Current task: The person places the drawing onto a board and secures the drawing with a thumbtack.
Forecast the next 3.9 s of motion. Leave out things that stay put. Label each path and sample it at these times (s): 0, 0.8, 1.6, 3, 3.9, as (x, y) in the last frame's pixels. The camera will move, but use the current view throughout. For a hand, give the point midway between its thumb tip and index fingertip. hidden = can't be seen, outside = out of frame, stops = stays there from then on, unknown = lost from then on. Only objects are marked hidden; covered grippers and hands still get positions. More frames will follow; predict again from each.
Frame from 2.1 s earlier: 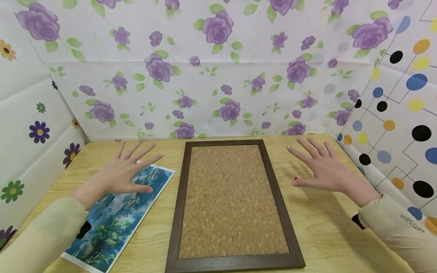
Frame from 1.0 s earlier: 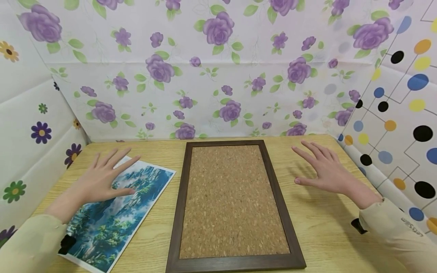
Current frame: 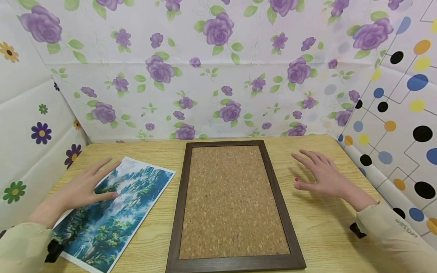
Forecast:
left hand: (120, 176) (112, 180) (105, 185) (101, 191) (95, 190)
right hand: (289, 169) (290, 174) (290, 177) (291, 180) (291, 181)

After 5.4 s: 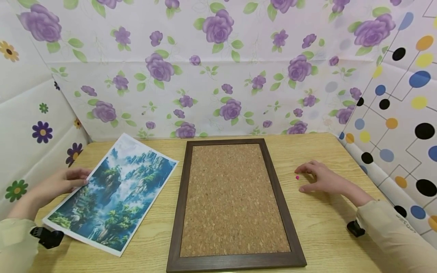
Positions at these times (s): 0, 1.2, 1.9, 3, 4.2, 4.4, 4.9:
landscape drawing: (120, 190) (143, 156) (168, 155) (202, 170) (219, 186) (223, 188) (225, 190)
left hand: (93, 175) (114, 156) (138, 155) (169, 166) (185, 176) (187, 176) (190, 177)

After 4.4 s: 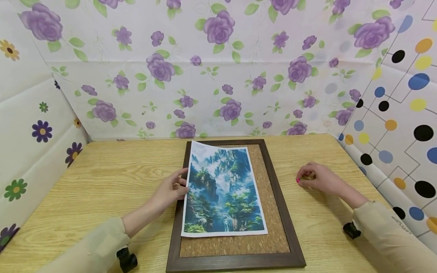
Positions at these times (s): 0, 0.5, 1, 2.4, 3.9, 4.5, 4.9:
landscape drawing: (223, 188) (225, 190) (232, 194) stops
pink thumbtack: (298, 180) (298, 180) (298, 180) (297, 181) (268, 154) (243, 149) (232, 150)
left hand: (187, 176) (190, 177) (195, 181) (197, 185) stops
right hand: (294, 181) (294, 181) (294, 181) (293, 180) (264, 153) (240, 149) (230, 151)

